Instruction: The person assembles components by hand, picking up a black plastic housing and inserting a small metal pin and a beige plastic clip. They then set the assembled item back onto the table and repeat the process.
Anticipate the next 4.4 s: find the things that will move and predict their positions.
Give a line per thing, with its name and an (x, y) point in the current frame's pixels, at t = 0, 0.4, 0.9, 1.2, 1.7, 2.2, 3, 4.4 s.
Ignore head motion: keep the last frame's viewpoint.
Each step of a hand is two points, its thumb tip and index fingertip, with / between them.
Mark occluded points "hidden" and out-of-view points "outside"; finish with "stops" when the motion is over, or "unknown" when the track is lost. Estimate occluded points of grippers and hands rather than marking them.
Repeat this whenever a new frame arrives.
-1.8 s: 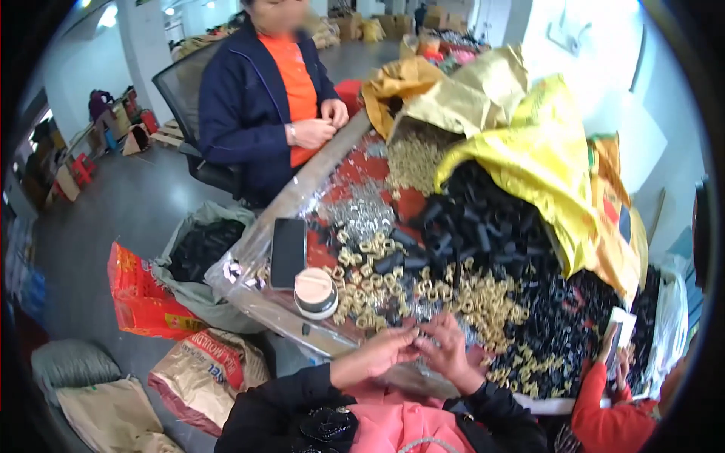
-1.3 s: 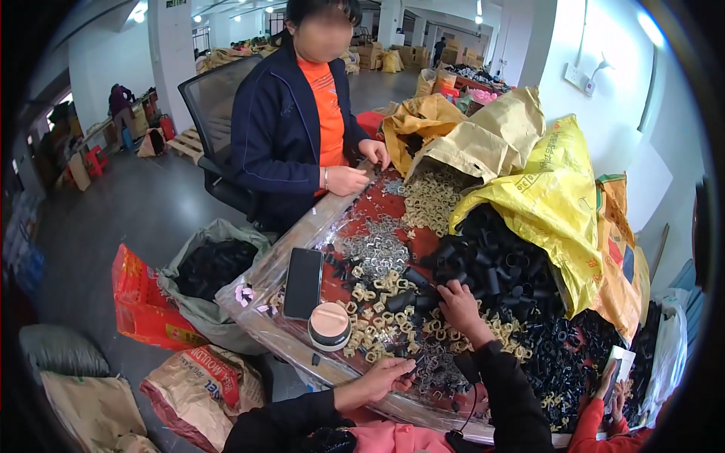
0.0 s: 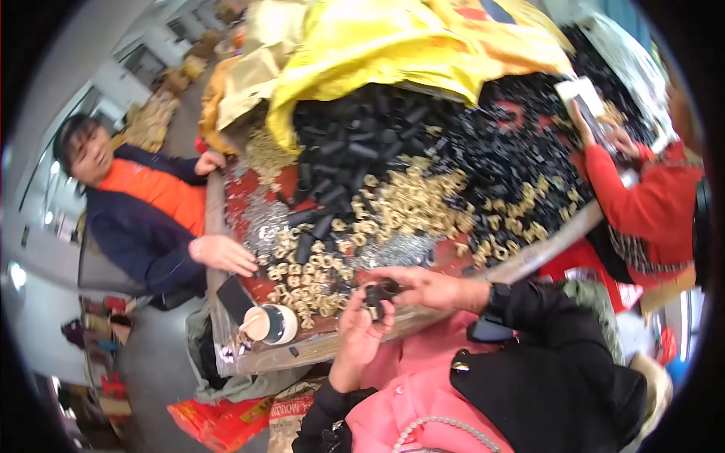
black plastic tubular housing: (387, 289) (406, 283) (390, 300) (395, 304) (393, 322) (394, 323) (383, 308) (379, 311)
left hand: (360, 312)/(367, 284) (368, 303)/(378, 296) (373, 313)/(382, 308) (376, 312)/(382, 306) (376, 305)/(384, 302) (372, 310)/(382, 303) (375, 308)/(381, 298) (364, 308)/(365, 294)
right hand: (391, 306)/(368, 282) (399, 276)/(386, 261) (388, 314)/(381, 300) (388, 304)/(381, 293) (379, 318)/(359, 297) (381, 321)/(363, 301) (380, 303)/(373, 295) (381, 339)/(344, 301)

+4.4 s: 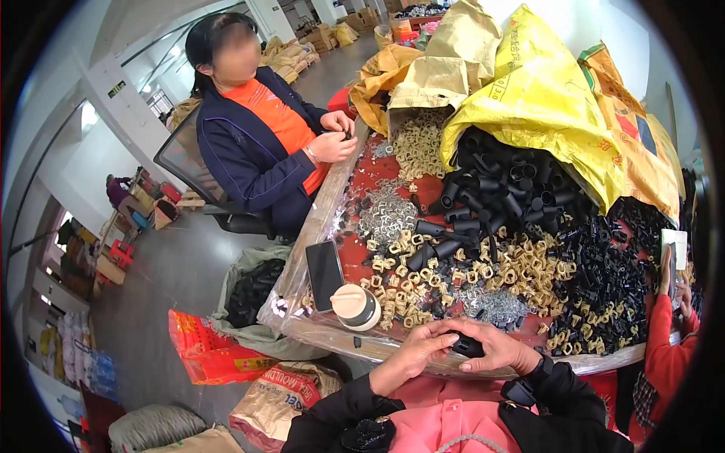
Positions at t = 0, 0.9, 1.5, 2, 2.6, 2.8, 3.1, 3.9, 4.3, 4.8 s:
black plastic tubular housing: (467, 347) (464, 342) (464, 336) (448, 335) (456, 335) (469, 338) (462, 334) (457, 331) (460, 338) (460, 338)
left hand: (453, 336)/(457, 325) (450, 336)/(456, 328) (455, 340)/(461, 327) (437, 341)/(445, 329) (443, 334)/(449, 323) unknown
right hand: (461, 371)/(447, 323) (456, 362)/(450, 318) (455, 352)/(453, 316) (436, 350)/(437, 317) (448, 353)/(453, 317) (454, 353)/(457, 320) (456, 351)/(458, 320) (456, 346)/(458, 321) (460, 351)/(462, 340) (464, 352)/(467, 340)

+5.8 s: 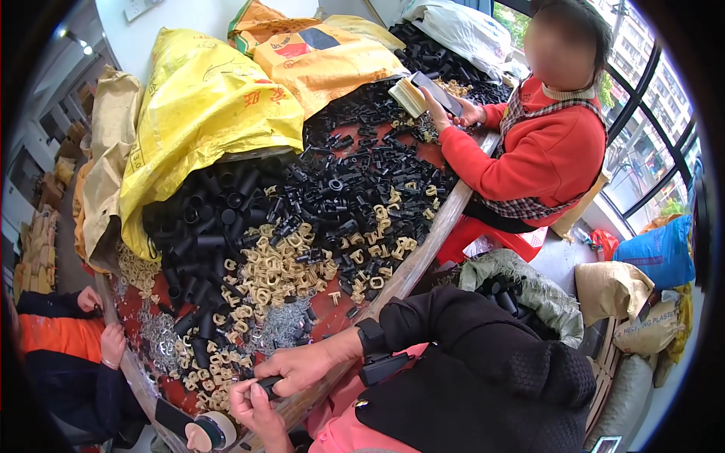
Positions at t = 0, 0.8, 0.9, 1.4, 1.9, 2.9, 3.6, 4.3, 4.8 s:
black plastic tubular housing: (270, 386) (276, 385) (275, 384) (257, 382) (250, 384) (258, 369) (281, 363) (314, 371) (323, 357)
left hand: (252, 386)/(253, 387) (254, 379)/(258, 382) (253, 380)/(259, 383) (233, 378)/(243, 383) (225, 381)/(234, 384) (229, 358)/(240, 372) (260, 359)/(264, 367) (320, 377)/(317, 365) (326, 366)/(323, 353)
right hand: (273, 392)/(272, 389) (282, 392)/(277, 387) (284, 394)/(279, 389) (262, 390)/(264, 383) (258, 392)/(257, 382) (271, 374)/(264, 373) (290, 372)/(272, 364) (334, 381)/(297, 369) (341, 371)/(305, 355)

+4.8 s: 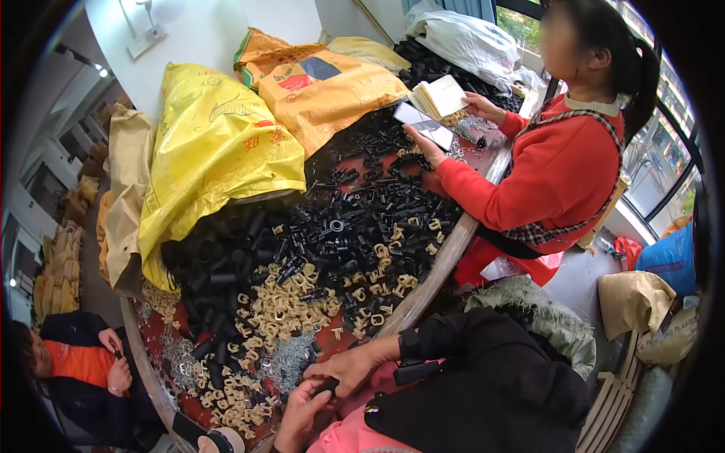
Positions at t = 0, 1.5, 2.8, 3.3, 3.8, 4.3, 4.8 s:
black plastic tubular housing: (326, 386) (299, 373) (276, 391) (283, 395) (318, 405) hidden hidden
left hand: (329, 395)/(328, 382) (297, 376)/(299, 363) (291, 395)/(282, 371) (302, 403)/(288, 378) (334, 411)/(326, 390) (333, 407)/(340, 393) (335, 402)/(339, 385)
right hand: (341, 400)/(310, 384) (311, 391)/(286, 354) (322, 384)/(306, 379) (301, 384)/(283, 377) (337, 406)/(324, 410) (355, 387)/(344, 398) (333, 374)/(334, 385)

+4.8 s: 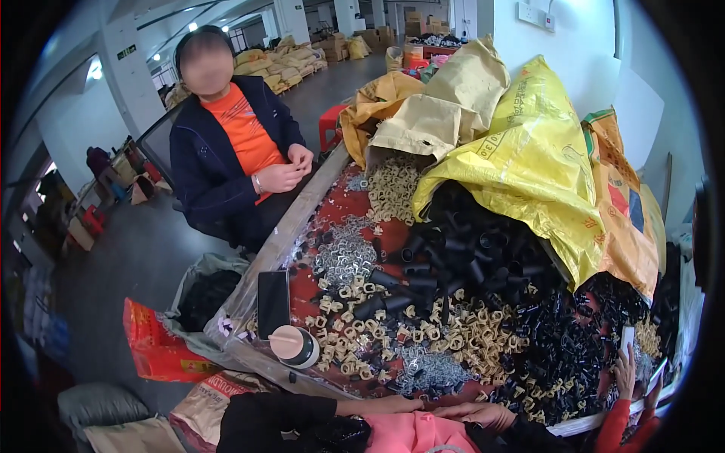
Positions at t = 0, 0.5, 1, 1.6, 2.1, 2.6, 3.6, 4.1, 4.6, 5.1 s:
small black insert with beige clip: hidden hidden hidden (452, 412) (441, 404) (425, 396) (396, 359) (393, 372) (401, 405) (406, 402)
left hand: (409, 424)/(424, 416) (421, 423)/(434, 415) (405, 412)/(419, 402) (415, 408)/(428, 383) (436, 415)/(445, 393) (430, 403)/(436, 386) (398, 367)/(403, 351) (388, 376)/(398, 362) (399, 409)/(412, 398) (406, 409)/(418, 394)
right hand: (458, 420)/(432, 418) (479, 406)/(453, 408) (485, 407)/(455, 410) (478, 399)/(463, 397) (472, 409)/(454, 397) (466, 419)/(443, 396) (437, 427)/(438, 411) (443, 420)/(444, 405) (439, 407)/(441, 392) (439, 402)/(441, 397)

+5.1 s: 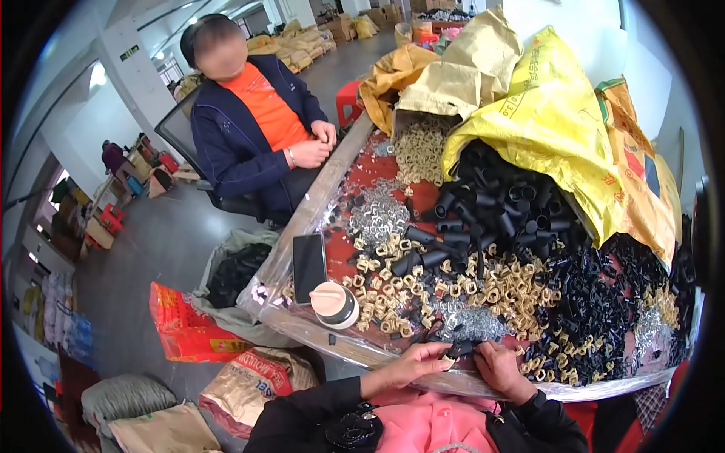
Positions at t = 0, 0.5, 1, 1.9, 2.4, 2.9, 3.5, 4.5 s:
left hand: (448, 363)/(458, 348) (446, 358)/(452, 342) (445, 359)/(452, 342) (444, 359)/(449, 340) (445, 356)/(449, 337) (443, 353)/(449, 335) (441, 345)/(446, 334) (457, 353)/(467, 353)
right hand: (478, 357)/(480, 351) (487, 353)/(490, 349) (489, 355)/(493, 354) (489, 356)/(490, 351) (491, 350)/(491, 344) (493, 347)/(495, 342) (474, 343)/(474, 335) (463, 366)/(470, 352)

